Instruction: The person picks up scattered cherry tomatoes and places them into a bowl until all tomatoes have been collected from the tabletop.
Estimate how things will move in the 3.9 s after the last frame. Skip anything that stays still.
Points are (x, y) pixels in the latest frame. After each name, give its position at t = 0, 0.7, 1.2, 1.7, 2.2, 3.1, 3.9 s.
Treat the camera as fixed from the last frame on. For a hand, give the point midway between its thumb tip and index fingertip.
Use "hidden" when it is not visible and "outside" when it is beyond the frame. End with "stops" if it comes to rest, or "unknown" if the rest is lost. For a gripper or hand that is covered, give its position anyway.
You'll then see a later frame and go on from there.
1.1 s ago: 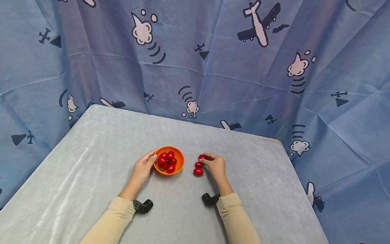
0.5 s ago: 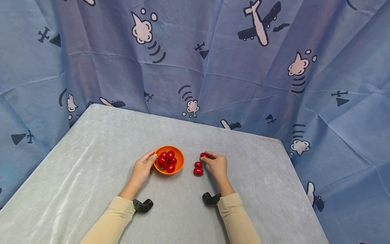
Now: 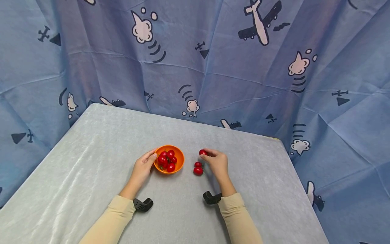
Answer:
red cherry tomato: (202, 152) (197, 151) (191, 153) (185, 153) (180, 154) (175, 157) (173, 158)
right hand: (209, 152) (203, 150) (197, 152) (191, 153) (187, 153) (181, 156) (178, 157)

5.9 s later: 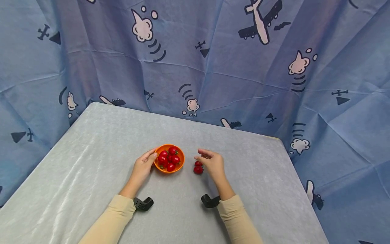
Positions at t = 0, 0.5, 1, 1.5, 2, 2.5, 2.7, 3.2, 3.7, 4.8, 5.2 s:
small red cherry tomato: (198, 164) (198, 164) (198, 164) (198, 164) (198, 163) (198, 162) (198, 162) (197, 162) (196, 160) (184, 157) (179, 158)
right hand: (203, 153) (208, 154) (210, 156) (208, 158) (205, 160) (204, 161) (204, 161) (203, 161) (203, 159) (190, 156) (184, 158)

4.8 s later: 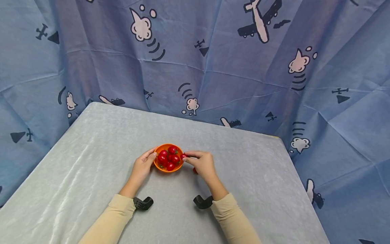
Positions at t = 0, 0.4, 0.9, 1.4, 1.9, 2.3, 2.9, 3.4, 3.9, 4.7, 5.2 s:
small red cherry tomato: (183, 157) (178, 157) (174, 159) (170, 162) (168, 164) (168, 164) (166, 167) stops
right hand: (189, 156) (184, 157) (180, 158) (176, 160) (174, 162) (174, 163) (174, 163) (185, 161) (199, 161) (207, 166) (206, 168)

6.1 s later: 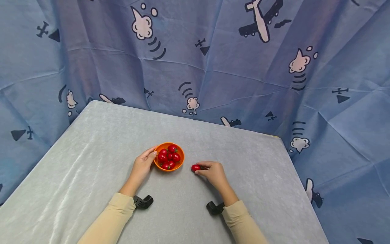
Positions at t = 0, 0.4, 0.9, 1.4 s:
red cherry tomato: (196, 168) (195, 165) (191, 162) (185, 159)
right hand: (202, 168) (201, 165) (197, 162) (191, 159)

